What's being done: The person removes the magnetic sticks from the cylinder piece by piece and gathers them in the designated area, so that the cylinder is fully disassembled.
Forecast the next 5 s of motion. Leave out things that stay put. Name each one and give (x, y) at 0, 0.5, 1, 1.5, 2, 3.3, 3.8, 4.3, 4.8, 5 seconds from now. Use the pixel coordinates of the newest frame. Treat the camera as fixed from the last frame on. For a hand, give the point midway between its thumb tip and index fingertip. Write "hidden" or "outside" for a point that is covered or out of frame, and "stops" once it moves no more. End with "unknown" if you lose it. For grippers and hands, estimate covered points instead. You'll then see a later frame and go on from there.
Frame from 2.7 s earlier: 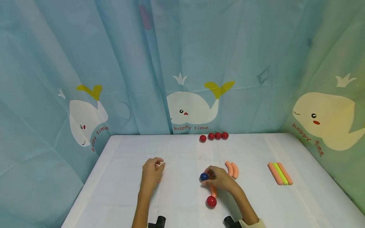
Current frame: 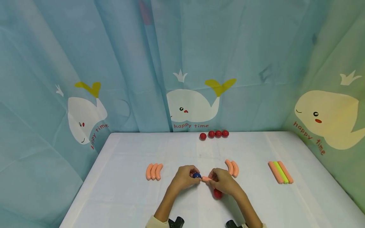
blue magnetic ball: (196, 176) (195, 171) (193, 154) (196, 141) (199, 136) stops
red magnetic ball: (218, 194) (218, 193) (217, 193) (215, 192) (215, 192) (202, 185) (197, 177) (197, 175) stops
left hand: (206, 177) (204, 171) (203, 153) (203, 141) (203, 140) (201, 150) (206, 169) (206, 175) stops
right hand: (216, 181) (216, 181) (216, 180) (216, 179) (216, 179) (214, 170) (216, 172) (213, 174) stops

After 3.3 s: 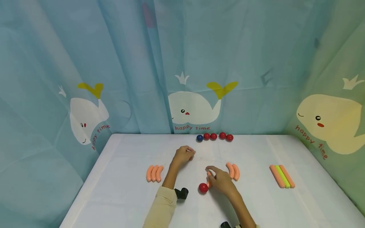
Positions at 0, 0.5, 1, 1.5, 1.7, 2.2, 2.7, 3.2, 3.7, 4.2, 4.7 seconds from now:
red magnetic ball: (203, 188) (198, 179) (197, 177) (197, 177) (197, 176) (197, 176) (197, 175) (194, 172) (191, 154) (190, 142) (192, 138)
left hand: (201, 153) (207, 171) (207, 177) (207, 177) (207, 177) (207, 176) (206, 175) (203, 173) (200, 154) (198, 141) (199, 138)

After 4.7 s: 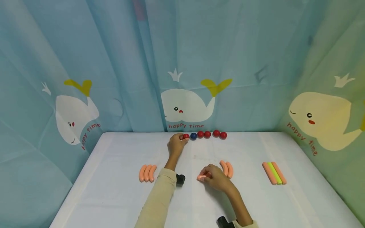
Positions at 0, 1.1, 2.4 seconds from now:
curved orange magnetic stick: (203, 177) (203, 177) (213, 171)
left hand: (193, 137) (191, 137) (191, 173)
right hand: (207, 177) (210, 174) (218, 165)

